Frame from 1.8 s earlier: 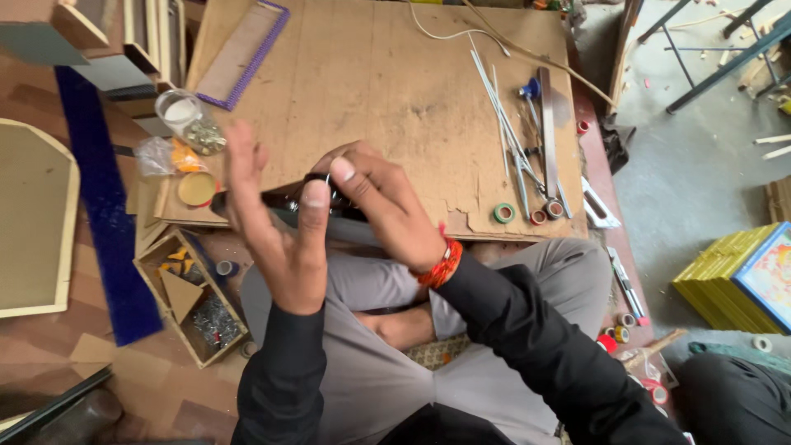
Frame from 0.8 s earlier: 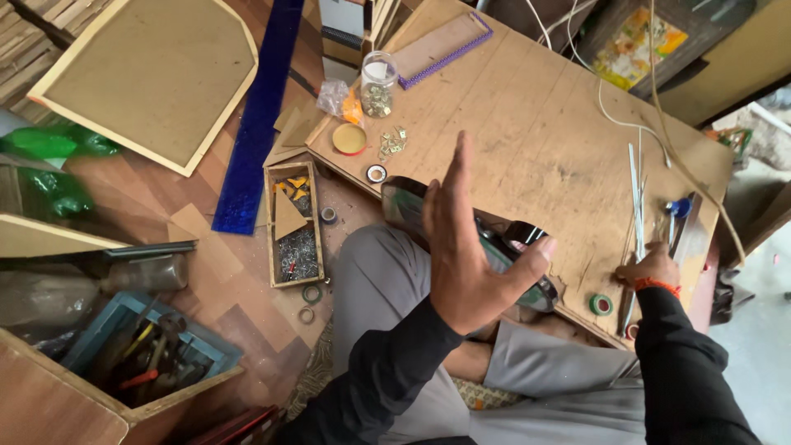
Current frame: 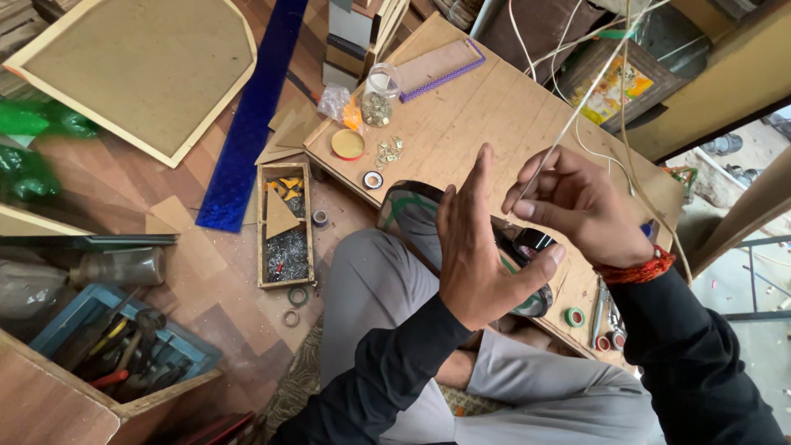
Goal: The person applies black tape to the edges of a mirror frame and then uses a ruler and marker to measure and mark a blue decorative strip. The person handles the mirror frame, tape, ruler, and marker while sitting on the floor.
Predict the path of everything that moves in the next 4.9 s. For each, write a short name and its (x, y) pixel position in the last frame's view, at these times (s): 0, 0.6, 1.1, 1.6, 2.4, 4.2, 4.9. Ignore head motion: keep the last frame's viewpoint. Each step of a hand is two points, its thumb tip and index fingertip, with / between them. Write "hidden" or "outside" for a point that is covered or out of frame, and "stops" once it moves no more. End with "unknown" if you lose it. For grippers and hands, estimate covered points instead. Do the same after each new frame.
arched mirror with green trim and black edge: (460, 247) (473, 243) (526, 231) (531, 235) (545, 245) outside outside
black tape roll: (533, 241) (533, 241) (563, 224) (577, 274) (572, 288) stops
thin glass sliver: (569, 124) (544, 169) (529, 197) stops
left hand: (556, 257)/(479, 161) (566, 266)/(480, 159) (569, 257)/(502, 142) (509, 225)/(518, 178) (526, 238)/(534, 219) outside (381, 404)/(380, 367)
right hand: (519, 206)/(521, 180) (599, 206)/(610, 180) (563, 242)/(559, 232) (566, 272)/(574, 278) (524, 252)/(567, 238) unknown

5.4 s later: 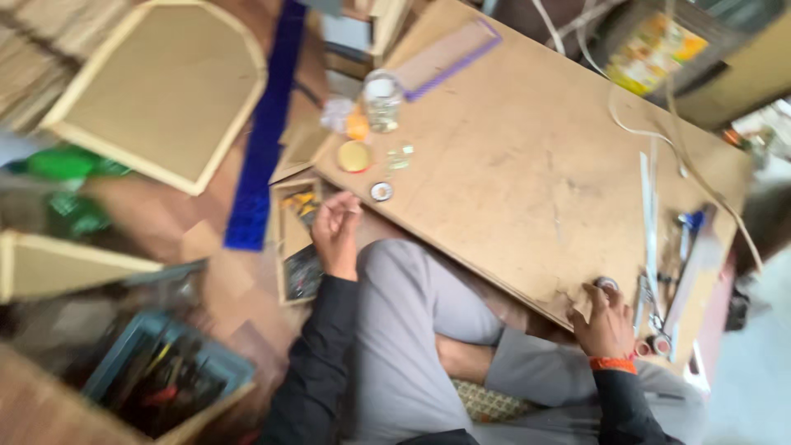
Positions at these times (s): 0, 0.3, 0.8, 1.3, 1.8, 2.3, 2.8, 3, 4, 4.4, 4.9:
black tape roll: (606, 287) (616, 281) (632, 272) stops
clear plastic jar of metal hangers: (382, 103) (382, 103) (382, 103) (382, 103) (380, 98) (452, 130) stops
bunch of small brass hangers: (399, 157) (399, 157) (399, 157) (399, 157) (416, 179) (434, 201) (457, 114) hidden hidden hidden hidden
gold jar lid with red rim: (353, 156) (353, 156) (353, 156) (353, 156) (353, 156) (353, 156) (353, 156) (353, 156) (353, 156) (346, 149) (389, 114)
small dark tape roll with white core: (381, 192) (384, 194) (390, 165) (362, 171) (362, 171) (361, 172) (361, 172) (361, 172) (361, 172) (361, 172) (364, 185)
left hand: (358, 208)/(348, 197) (388, 201)/(388, 181) (398, 172)/(391, 149) (373, 181)/(363, 171) (384, 132)/(359, 93) (424, 165)/(421, 129) (448, 211)/(451, 189) (450, 198)/(455, 191) (397, 126)/(392, 114) (345, 163)/(345, 150) (370, 190)/(363, 172)
right hand: (571, 307)/(582, 282) (615, 293)/(608, 282) (559, 217)/(563, 201) (408, 177)/(408, 147) (415, 192)/(401, 176) (440, 201)/(430, 193) (468, 111)/(462, 99) (473, 168)/(466, 158) (443, 208)/(442, 203) (470, 120)/(470, 113) (387, 146)/(388, 131)

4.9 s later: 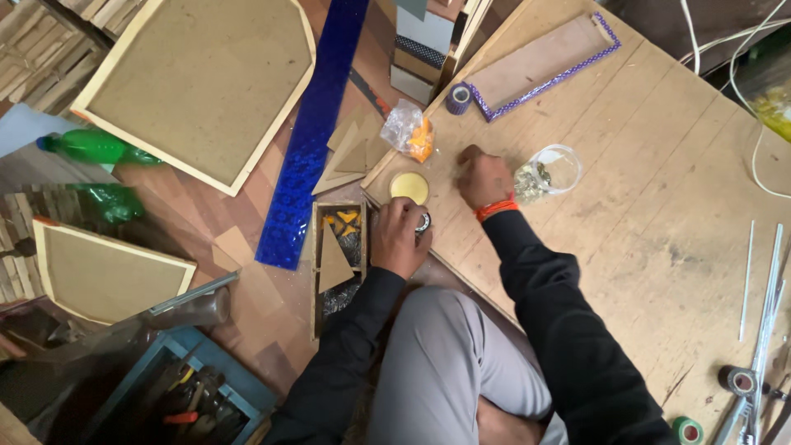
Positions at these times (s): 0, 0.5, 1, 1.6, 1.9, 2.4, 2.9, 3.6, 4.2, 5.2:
small dark tape roll with white core: (421, 221) (442, 213) (460, 167) (398, 178) (391, 180) stops
narrow rectangular wooden box frame: hidden hidden outside outside outside outside (575, 294) stops
long blue patterned glass strip: (311, 133) (311, 133) (311, 133) (311, 133) (311, 133) (311, 133) (311, 133) (319, 116) (318, 122) (267, 120)
left hand: (428, 230)/(424, 210) (445, 218)/(450, 204) (476, 178)/(478, 152) (403, 182)/(401, 159) outside outside (484, 284)/(492, 261) (320, 185)/(277, 162) (306, 172)/(289, 169) (264, 230)/(248, 236)
right hand: (455, 174)/(460, 157) (565, 282)/(570, 264) (538, 211)/(603, 158) (549, 143)/(582, 122) (474, 219)/(480, 191) (548, 338)/(550, 310) (652, 367)/(707, 344) (612, 356)/(651, 341) (611, 351)/(648, 338) (657, 361)/(714, 346)

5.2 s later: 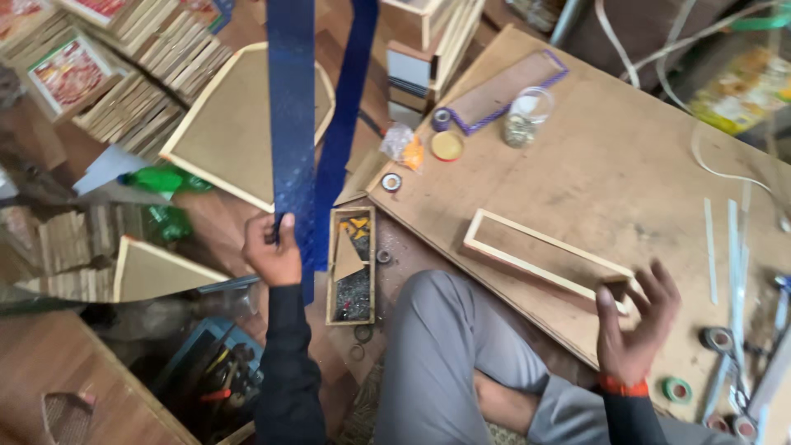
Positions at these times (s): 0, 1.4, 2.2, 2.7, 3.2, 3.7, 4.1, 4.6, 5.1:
narrow rectangular wooden box frame: (550, 263) (529, 263) (528, 263) (543, 274) (554, 279) (538, 274) (551, 278) (556, 277) (565, 278)
long blue patterned glass strip: (293, 130) (722, 335) (713, 335) (729, 384) (670, 347) (719, 373) (722, 376) (741, 383) (745, 383)
left hand: (290, 214)/(278, 219) (496, 275)/(495, 241) (477, 259)/(481, 235) (489, 259)/(493, 236) (489, 258)/(492, 235) (492, 259)/(497, 237) (493, 260)/(497, 238) (499, 261)/(504, 238) (657, 300)/(644, 314)
right hand: (604, 291)/(644, 271) (786, 353)/outside (656, 325)/(654, 313) (651, 359)/(648, 353) (642, 361)/(648, 356) (595, 361)/(616, 338) (605, 344)/(605, 293) (591, 334)/(584, 309) (586, 349)/(587, 328)

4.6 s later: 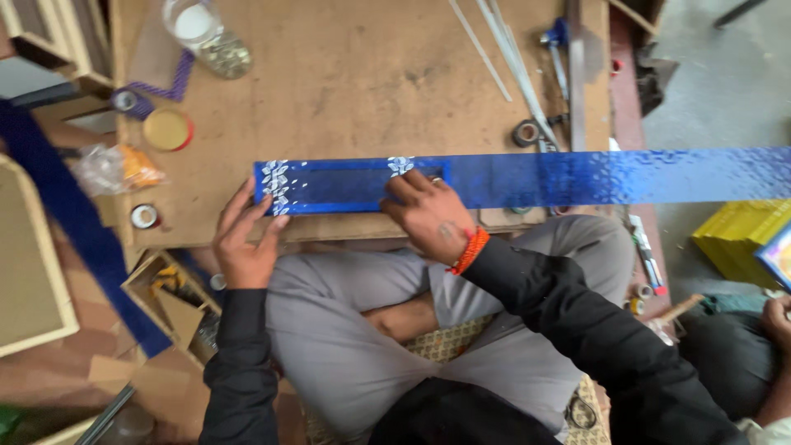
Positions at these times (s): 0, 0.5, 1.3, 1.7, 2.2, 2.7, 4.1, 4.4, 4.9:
long blue patterned glass strip: (525, 180) (521, 181) (476, 178) (463, 175) (503, 180) (530, 179) (510, 183) stops
long dark gray straightedge ruler: (577, 80) (577, 80) (586, 109) (523, 147) (415, 208) (444, 199) (451, 195) (447, 190) (443, 190)
silver pen-shaped glass cutter: hidden hidden hidden hidden hidden hidden (585, 313) (564, 316) (492, 243)
left hand: (286, 218)/(268, 194) (424, 157)/(432, 171) (436, 217)/(434, 195) (436, 200)/(432, 175) (433, 217)/(428, 167) (439, 229)/(436, 166) (445, 251)/(445, 164) stops
right hand: (405, 223)/(384, 206) (409, 240)/(398, 221) (555, 108)/(576, 80) (523, 159)/(536, 128) (468, 246)/(462, 234) (537, 214)/(535, 196) (586, 308)/(608, 285) (543, 312)/(551, 301) (478, 234)/(481, 219)

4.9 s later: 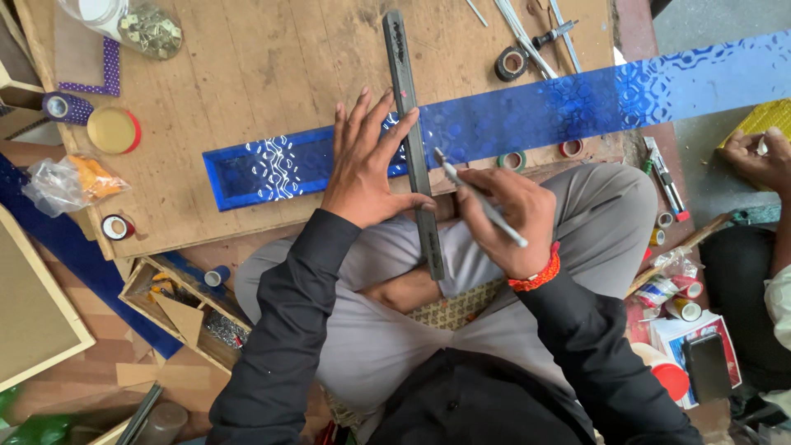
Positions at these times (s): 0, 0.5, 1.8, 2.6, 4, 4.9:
narrow rectangular wooden box frame: (309, 164) (309, 164) (309, 164) (309, 164) (328, 149) (329, 124)
long blue patterned glass strip: (501, 121) (501, 121) (505, 120) (614, 73) (399, 0) (399, 0)
short blue patterned glass panel: hidden hidden hidden (316, 156) (324, 146) (325, 119)
long dark gray straightedge ruler: (413, 146) (410, 144) (413, 147) (418, 142) (412, 150) (403, 35)
silver pen-shaped glass cutter: (482, 199) (450, 147) (595, 97) (581, 92) (481, 188) (460, 123)
left hand: (433, 208)/(416, 109) (436, 207)/(414, 108) (436, 210)/(415, 109) (438, 205)/(417, 109) (293, 174)/(238, 188) (288, 140)/(211, 148)
right hand: (465, 191)/(466, 172) (432, 143)/(437, 131) (560, 104)/(575, 91) (552, 131)/(570, 85) (449, 192)/(468, 166) (443, 139)/(451, 114)

